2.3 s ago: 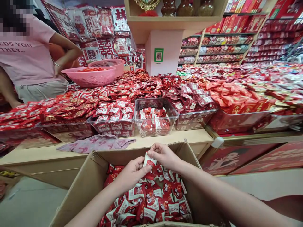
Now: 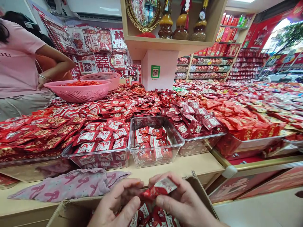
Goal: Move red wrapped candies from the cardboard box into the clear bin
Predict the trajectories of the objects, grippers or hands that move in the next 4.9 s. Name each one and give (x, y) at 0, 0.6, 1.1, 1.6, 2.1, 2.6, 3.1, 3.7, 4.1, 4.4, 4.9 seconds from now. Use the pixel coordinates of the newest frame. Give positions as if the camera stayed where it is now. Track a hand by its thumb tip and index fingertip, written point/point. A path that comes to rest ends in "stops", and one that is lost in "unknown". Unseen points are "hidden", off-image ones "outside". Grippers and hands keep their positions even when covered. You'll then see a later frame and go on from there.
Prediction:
red and white wrapped candy: (160, 189) (139, 136) hidden hidden hidden hidden hidden hidden hidden hidden hidden
left hand: (133, 191)/(136, 179) (118, 176)/(120, 172) (118, 177)/(120, 172) stops
right hand: (160, 196)/(159, 184) (144, 143)/(140, 140) (146, 133)/(145, 133) (143, 139)/(143, 137) (156, 130)/(154, 128) (157, 134)/(156, 133) (160, 134)/(160, 136) (161, 131)/(159, 132) (161, 131)/(158, 131) (153, 129)/(152, 129) (150, 131)/(152, 130)

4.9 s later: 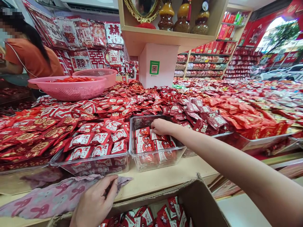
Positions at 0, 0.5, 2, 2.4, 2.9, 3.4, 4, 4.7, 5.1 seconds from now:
right hand: (152, 132)/(154, 130) (155, 132)/(153, 133) (156, 129)/(155, 128) (158, 140)/(156, 138) (158, 131)/(156, 132) (155, 133)/(155, 132) (150, 158)/(149, 152) (149, 163)/(151, 155) (149, 156)/(150, 147)

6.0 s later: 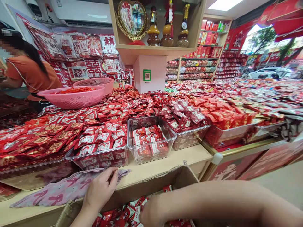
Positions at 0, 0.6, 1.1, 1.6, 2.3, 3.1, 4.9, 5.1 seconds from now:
red and white wrapped candy: hidden hidden (138, 185) (136, 187) (144, 129) (141, 134) hidden hidden
left hand: (116, 173)/(118, 170) (115, 173)/(116, 171) (136, 176)/(139, 170) (131, 181)/(133, 181) (104, 170)/(105, 173) (103, 174)/(103, 175) stops
right hand: outside outside (138, 169)/(141, 174) (134, 187)/(143, 188) (146, 136)/(146, 134) (144, 140)/(143, 140) (154, 132)/(152, 131) (154, 132)/(152, 130)

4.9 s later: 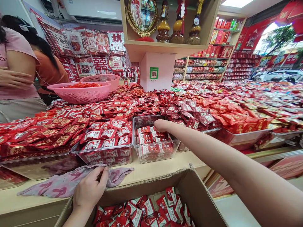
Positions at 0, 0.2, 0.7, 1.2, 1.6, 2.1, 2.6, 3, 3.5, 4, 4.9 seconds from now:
red and white wrapped candy: hidden hidden hidden (150, 119) (150, 168) (154, 174) (146, 168) (148, 122) (143, 126) stops
left hand: (106, 170)/(105, 171) (106, 170)/(105, 171) (106, 169)/(106, 171) (104, 172)/(104, 169) (138, 160)/(140, 170) (144, 166)/(147, 175) (127, 161)/(136, 170) (107, 169)/(106, 173) stops
right hand: (159, 131)/(157, 129) (159, 131)/(157, 129) (160, 136)/(158, 132) (153, 123)/(153, 122) (149, 158)/(150, 160) (153, 162)/(159, 172) (153, 155)/(155, 166) (147, 122)/(149, 124) (145, 127)/(147, 127) (157, 131)/(157, 130) (158, 144)/(160, 138)

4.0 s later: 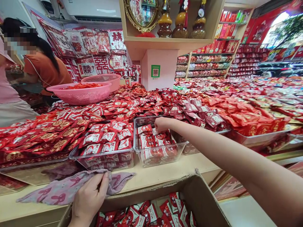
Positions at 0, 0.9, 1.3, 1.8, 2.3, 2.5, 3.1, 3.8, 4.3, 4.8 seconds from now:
right hand: (160, 133)/(159, 132) (161, 147)/(163, 140) (148, 146)/(151, 142) (148, 144)/(148, 140) (155, 149)/(156, 145) (153, 150)/(154, 146) (166, 149)/(165, 146) (161, 153)/(160, 147) (154, 146)/(156, 144) (166, 149)/(164, 146)

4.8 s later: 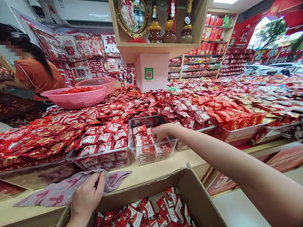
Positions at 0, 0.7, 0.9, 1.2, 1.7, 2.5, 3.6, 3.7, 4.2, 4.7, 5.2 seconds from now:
red and white wrapped candy: hidden hidden hidden hidden hidden (148, 196) (140, 185) (139, 186) (148, 126) (152, 132) (150, 132)
left hand: (103, 175)/(102, 179) (104, 174)/(102, 179) (104, 175)/(102, 179) (103, 175)/(102, 178) (102, 179)/(103, 176) (144, 184)/(142, 175) (144, 191)/(140, 175) (144, 191)/(139, 176) (119, 176)/(118, 173) (113, 175)/(113, 172) (113, 174)/(113, 172)
right hand: (159, 147)/(158, 145) (155, 139)/(155, 138) (151, 147)/(151, 147) outside unknown

